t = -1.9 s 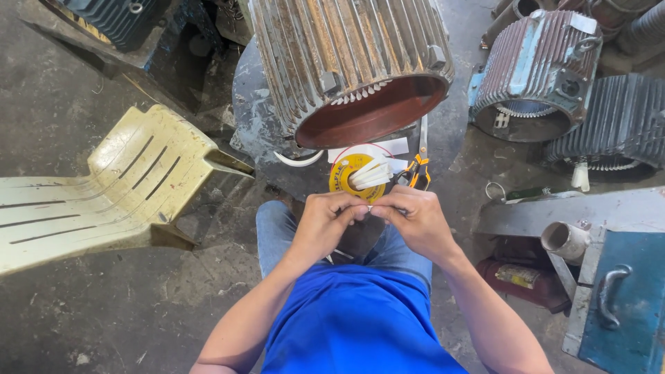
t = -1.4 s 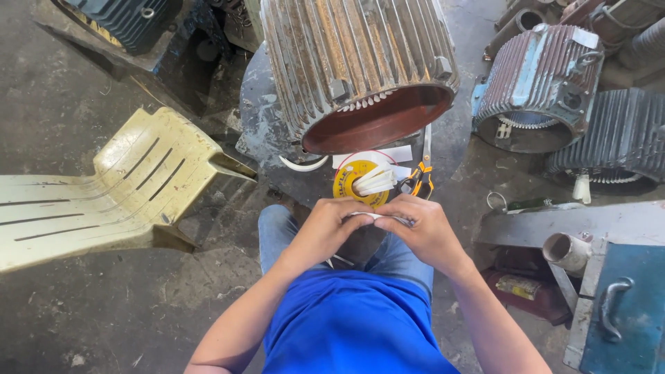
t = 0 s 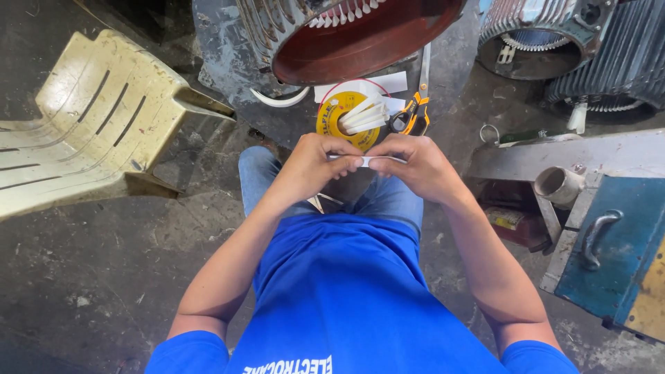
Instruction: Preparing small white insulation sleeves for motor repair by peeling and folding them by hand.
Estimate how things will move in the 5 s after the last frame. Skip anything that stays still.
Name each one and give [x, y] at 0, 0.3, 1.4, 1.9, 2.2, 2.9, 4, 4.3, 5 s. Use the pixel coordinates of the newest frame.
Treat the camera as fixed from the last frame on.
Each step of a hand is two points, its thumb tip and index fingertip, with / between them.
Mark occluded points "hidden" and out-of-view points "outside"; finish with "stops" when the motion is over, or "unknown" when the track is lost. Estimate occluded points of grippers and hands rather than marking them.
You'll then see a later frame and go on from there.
white folded insulation sleeve: [366, 161] [364, 161] [370, 170] [366, 177] [364, 175] [366, 175] [367, 179] [366, 172] [367, 163]
left hand: [361, 162]/[365, 157] [359, 163]/[363, 164] [358, 167]/[362, 170] [361, 177]/[364, 181] [359, 175]/[360, 182] [360, 178]/[358, 189] [361, 177]/[361, 185] [361, 173]/[360, 182] [361, 162]/[368, 165]
right hand: [369, 165]/[365, 157] [367, 165]/[363, 156] [377, 173]/[370, 167] [369, 179]/[364, 177] [365, 174]/[365, 178] [367, 177]/[366, 178] [371, 179]/[368, 177] [369, 173]/[366, 170] [369, 161]/[368, 157]

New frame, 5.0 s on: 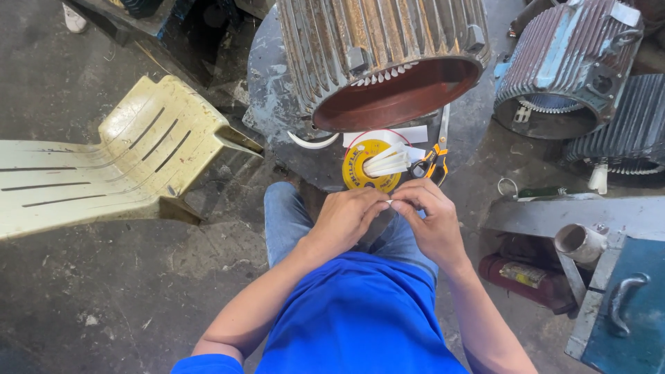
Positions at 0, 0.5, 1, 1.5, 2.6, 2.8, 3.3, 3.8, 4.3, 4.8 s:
white folded insulation sleeve: [389, 203] [390, 204] [390, 206] [384, 210] [383, 206] [383, 208] [372, 206] [389, 199] [385, 199] [378, 199]
left hand: [384, 201]/[389, 204] [387, 203]/[393, 203] [386, 206]/[391, 211] [380, 210]/[388, 211] [378, 207]/[385, 208] [377, 209]/[385, 210] [371, 200]/[382, 206] [365, 199]/[368, 192] [370, 202]/[377, 189] [373, 201]/[376, 193]
right hand: [391, 201]/[391, 197] [394, 201]/[393, 197] [395, 201]/[393, 203] [391, 204]/[390, 206] [391, 202]/[389, 201] [393, 200]/[388, 203] [378, 211]/[375, 192] [384, 205]/[378, 192] stops

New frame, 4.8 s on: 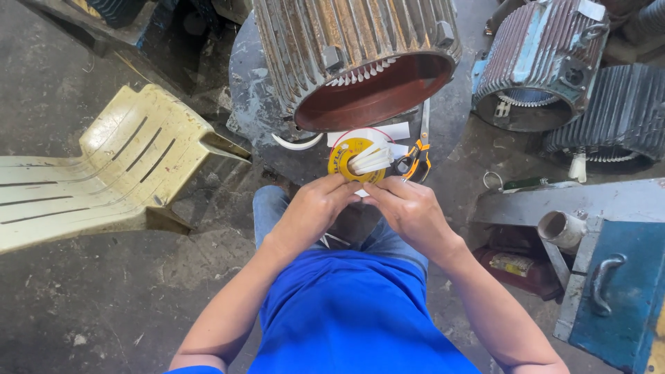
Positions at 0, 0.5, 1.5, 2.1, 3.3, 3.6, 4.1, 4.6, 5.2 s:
white folded insulation sleeve: [364, 193] [362, 198] [360, 191] [379, 183] [358, 196] [359, 197] [363, 195] [366, 196] [374, 196]
left hand: [359, 196]/[361, 188] [358, 200]/[360, 202] [356, 195]/[358, 189] [368, 188]/[371, 176] [343, 196]/[342, 199] [357, 201]/[359, 191] [363, 198]/[365, 196] [363, 200]/[364, 191] [369, 197]/[372, 195]
right hand: [369, 197]/[365, 189] [367, 198]/[364, 199] [365, 191]/[363, 190] [383, 187]/[386, 180] [362, 201]/[366, 191] [368, 202]/[364, 190] [368, 195]/[366, 190] [371, 199]/[369, 188] [378, 196]/[375, 193]

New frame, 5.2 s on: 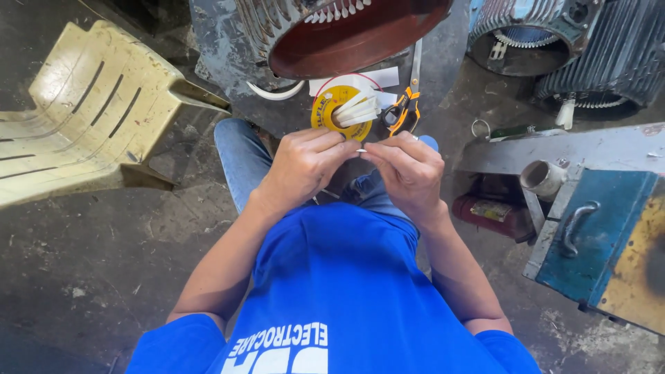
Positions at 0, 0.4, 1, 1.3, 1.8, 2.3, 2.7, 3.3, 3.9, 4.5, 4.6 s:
white folded insulation sleeve: [361, 151] [362, 149] [362, 147] [359, 144] [343, 147] [342, 154] [377, 103] hidden hidden hidden hidden
curved stack of white insulation strips: [276, 96] [276, 96] [276, 96] [276, 96] [276, 96] [276, 96] [276, 96] [277, 95] [291, 113] [295, 109] [299, 108]
left hand: [355, 151]/[359, 150] [365, 151]/[361, 141] [359, 151]/[357, 147] [354, 145]/[353, 140] [362, 149]/[361, 148] [360, 151]/[358, 155] [297, 132]/[282, 105] [294, 104]/[290, 90] [300, 119]/[292, 109] [299, 107]/[297, 106] [297, 113]/[296, 115]
right hand: [365, 150]/[361, 147] [365, 152]/[364, 142] [368, 146]/[363, 144] [373, 146]/[374, 136] [368, 150]/[366, 145] [364, 156]/[362, 152] [404, 99]/[405, 95] [391, 103]/[413, 63] [398, 121]/[424, 84] [365, 172]/[374, 144] [367, 168]/[366, 151]

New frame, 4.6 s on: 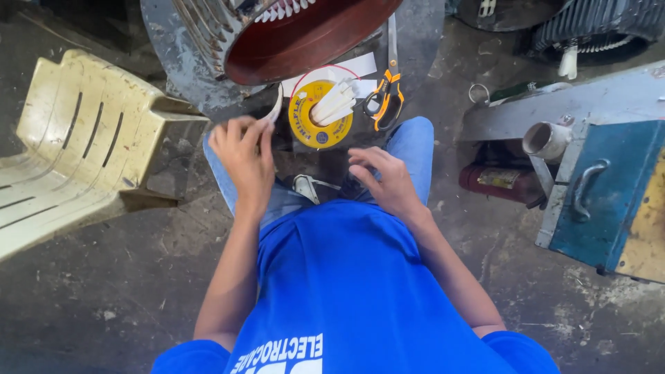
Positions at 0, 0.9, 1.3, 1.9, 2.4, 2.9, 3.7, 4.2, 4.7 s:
left hand: [268, 123]/[267, 126] [326, 166]/[326, 163] [333, 167]/[333, 160] [330, 177]/[332, 169] [328, 167]/[332, 169] [319, 152]/[325, 166] [338, 165]/[343, 155] [330, 157]/[337, 160] [332, 162]/[342, 159]
right hand: [349, 169]/[346, 151] [339, 165]/[334, 154] [339, 173]/[339, 159] [336, 178]/[334, 169] [336, 170]/[334, 165] [338, 156]/[335, 156] [341, 165]/[341, 158] [340, 156]/[336, 154] [342, 165]/[338, 156]

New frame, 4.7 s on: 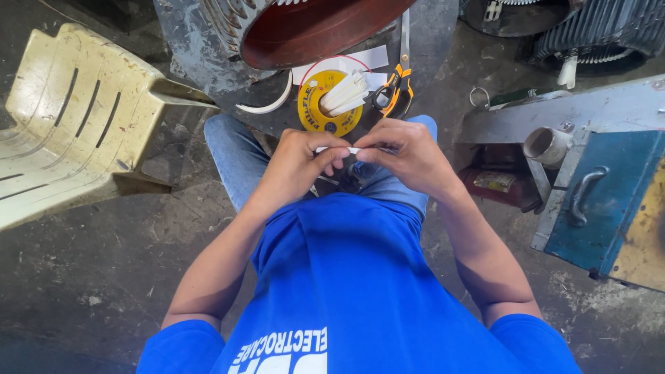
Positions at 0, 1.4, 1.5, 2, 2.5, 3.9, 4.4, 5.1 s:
left hand: [346, 151]/[356, 148] [342, 148]/[350, 151] [345, 151]/[353, 153] [336, 146]/[344, 157] [351, 156]/[360, 158] [356, 151]/[364, 160] [362, 151]/[369, 155] [352, 145]/[364, 149]
right hand: [356, 155]/[353, 145] [360, 151]/[358, 145] [352, 154]/[352, 146] [358, 149]/[355, 144] [361, 152]/[359, 149] [372, 134]/[366, 142] [363, 132]/[364, 142] [358, 136]/[362, 139]

